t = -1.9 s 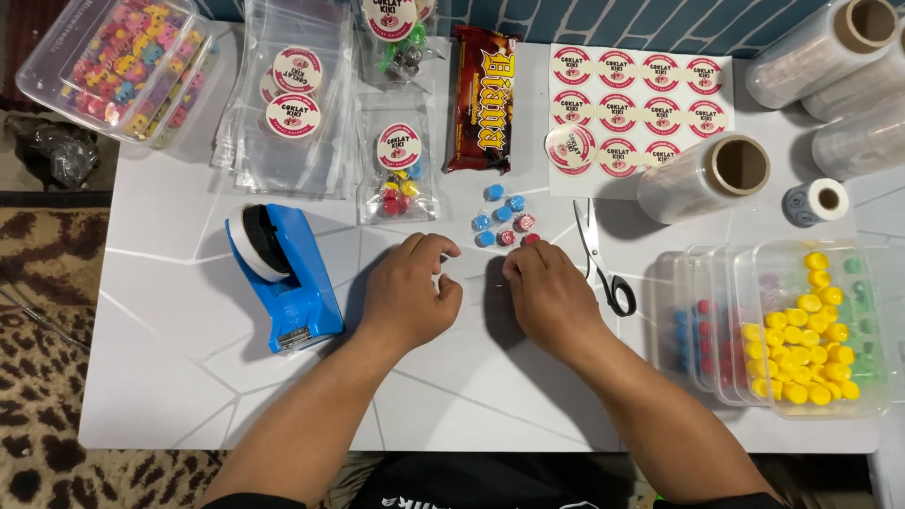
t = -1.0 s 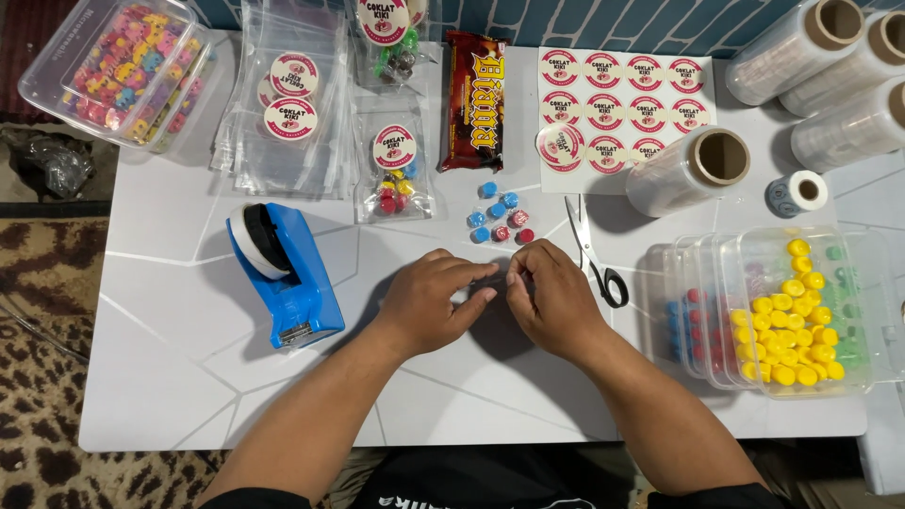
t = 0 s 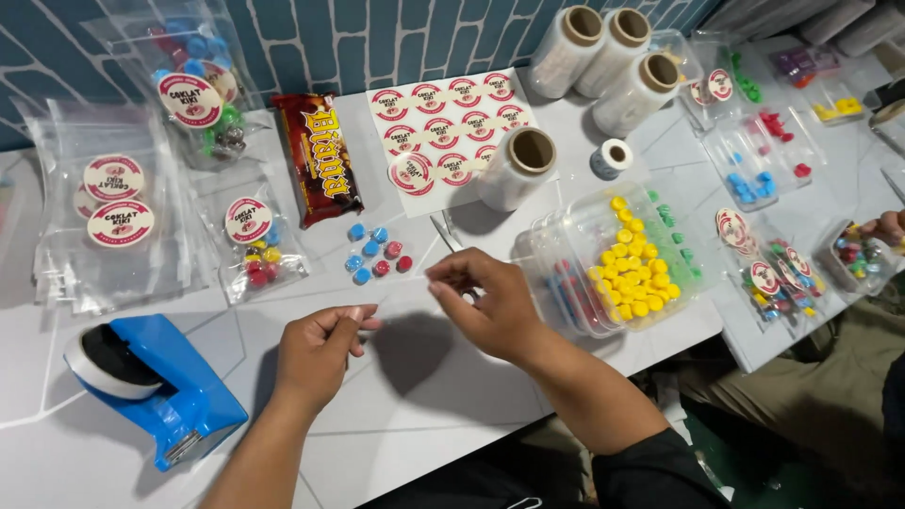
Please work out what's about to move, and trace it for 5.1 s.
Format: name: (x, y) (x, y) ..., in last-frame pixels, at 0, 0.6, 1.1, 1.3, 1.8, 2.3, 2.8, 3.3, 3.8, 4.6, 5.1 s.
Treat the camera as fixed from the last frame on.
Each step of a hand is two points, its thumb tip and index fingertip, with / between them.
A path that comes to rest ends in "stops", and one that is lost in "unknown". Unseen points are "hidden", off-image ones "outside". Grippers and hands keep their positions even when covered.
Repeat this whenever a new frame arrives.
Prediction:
yellow round candy: (618, 204) (619, 206) (617, 200) (614, 205) (515, 271) (417, 300) (416, 286) (378, 315) (372, 309) (382, 306) (375, 300)
small clear plastic wrap piece: (396, 303) (382, 336) (380, 337) (380, 331) (380, 328) (380, 321) (386, 315) (374, 326) (373, 314) (389, 306) (380, 302)
left hand: (354, 315)/(372, 312) (372, 321)/(388, 317) (369, 316)/(387, 313) (368, 312)/(384, 310) (363, 312)/(380, 308) (361, 306)/(377, 303) (359, 305)/(375, 303) (363, 306)/(378, 312) (374, 312)/(379, 305) (374, 311)/(380, 306) (370, 301)/(377, 300)
right hand: (432, 285)/(434, 272) (622, 217)/(625, 201) (620, 209)/(629, 192) (605, 207)/(623, 201) (521, 272)/(505, 262) (423, 289)/(407, 306) (416, 301)/(416, 279) (379, 319)/(378, 302) (380, 315)/(377, 300) (395, 299)/(399, 271) (383, 316)/(391, 294)

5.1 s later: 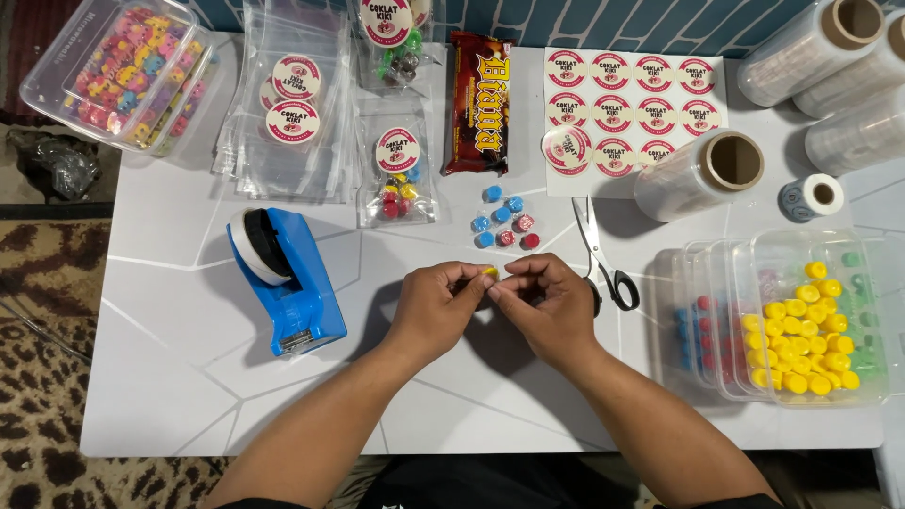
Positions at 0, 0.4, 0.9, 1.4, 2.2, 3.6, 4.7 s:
yellow round candy: (489, 273) (486, 271) (488, 272) (488, 272) (487, 264) (500, 278) (513, 273)
right hand: (491, 292)/(507, 273) (502, 283)/(517, 258) (507, 268)/(508, 267) (502, 276)/(504, 278) (510, 276)/(496, 270) (502, 284)/(503, 269) (514, 280)/(542, 254)

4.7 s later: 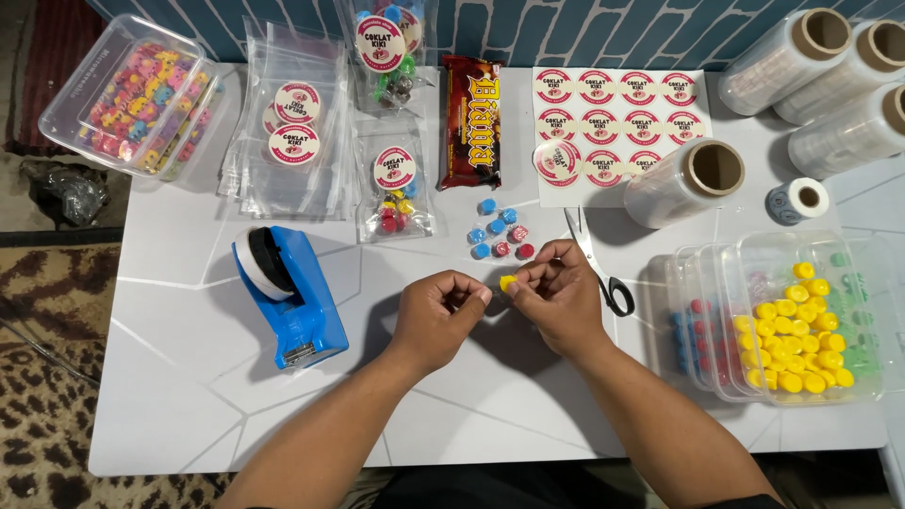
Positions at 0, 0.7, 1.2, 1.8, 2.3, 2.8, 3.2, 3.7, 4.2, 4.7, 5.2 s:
yellow round candy: (508, 283) (496, 275) (498, 280) (511, 295) (485, 283) (490, 285) (496, 285) (498, 286) (485, 287) (491, 293) (489, 294)
left hand: (482, 297)/(486, 299) (478, 288)/(495, 282) (475, 303)/(494, 296) (499, 307)/(499, 281) (481, 283)/(482, 279) (485, 284)/(484, 282) (492, 286)/(492, 282) (498, 291)/(500, 280) (488, 287)/(487, 292) (496, 299)/(490, 301) (487, 302)/(488, 306)
right hand: (509, 289)/(536, 263) (499, 297)/(510, 275) (502, 291)/(512, 277) (507, 305)/(526, 277) (504, 300)/(509, 260) (485, 298)/(489, 308) (491, 295)/(496, 307) (511, 292)/(501, 295) (496, 310)/(491, 302) (501, 297)/(493, 282) (497, 292)/(496, 295)

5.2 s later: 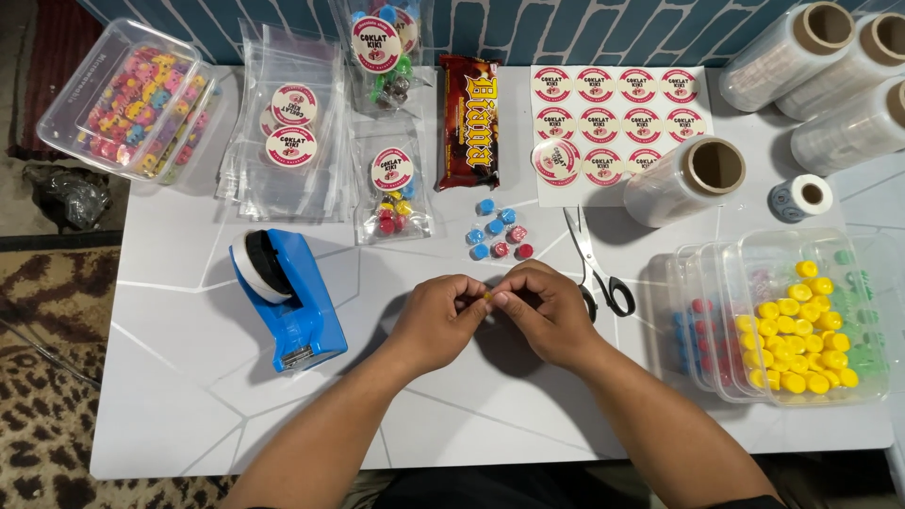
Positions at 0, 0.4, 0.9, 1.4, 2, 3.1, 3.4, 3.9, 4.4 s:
left hand: (486, 303)/(487, 307) (485, 293)/(486, 299) (480, 279)/(480, 286) (494, 286)/(495, 289) (490, 286)/(490, 275) (474, 276)/(483, 287) (483, 287)/(493, 300) (495, 297)/(496, 312) (493, 305)/(494, 314)
right hand: (496, 293)/(495, 296) (495, 292)/(491, 288) (490, 300)/(481, 281) (495, 294)/(494, 280) (498, 286)/(497, 291) (501, 297)/(509, 274) (491, 299)/(487, 282) (488, 311)/(484, 292) (486, 316)/(494, 287)

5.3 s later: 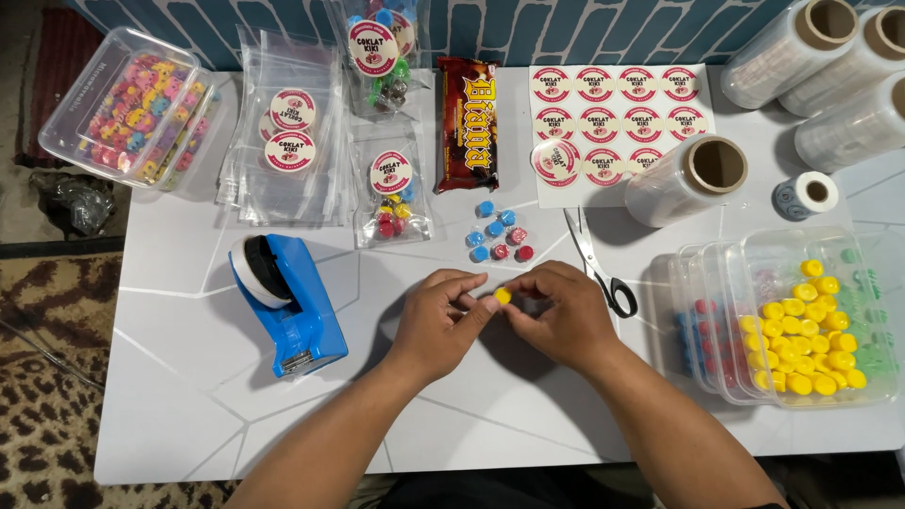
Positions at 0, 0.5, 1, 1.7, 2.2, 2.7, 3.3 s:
yellow round candy: (502, 296) (512, 273) (506, 261) stops
left hand: (495, 297)/(487, 285) (472, 286)/(469, 287) (473, 293)/(470, 292) (448, 309)/(468, 296) (446, 310)/(468, 297) (446, 311)/(465, 317) (460, 293)/(480, 279)
right hand: (504, 304)/(511, 288) (514, 289)/(525, 267) (517, 282)/(520, 273) (537, 287)/(515, 271) (537, 297)/(515, 269) (522, 292)/(518, 285) (586, 289)/(556, 276)

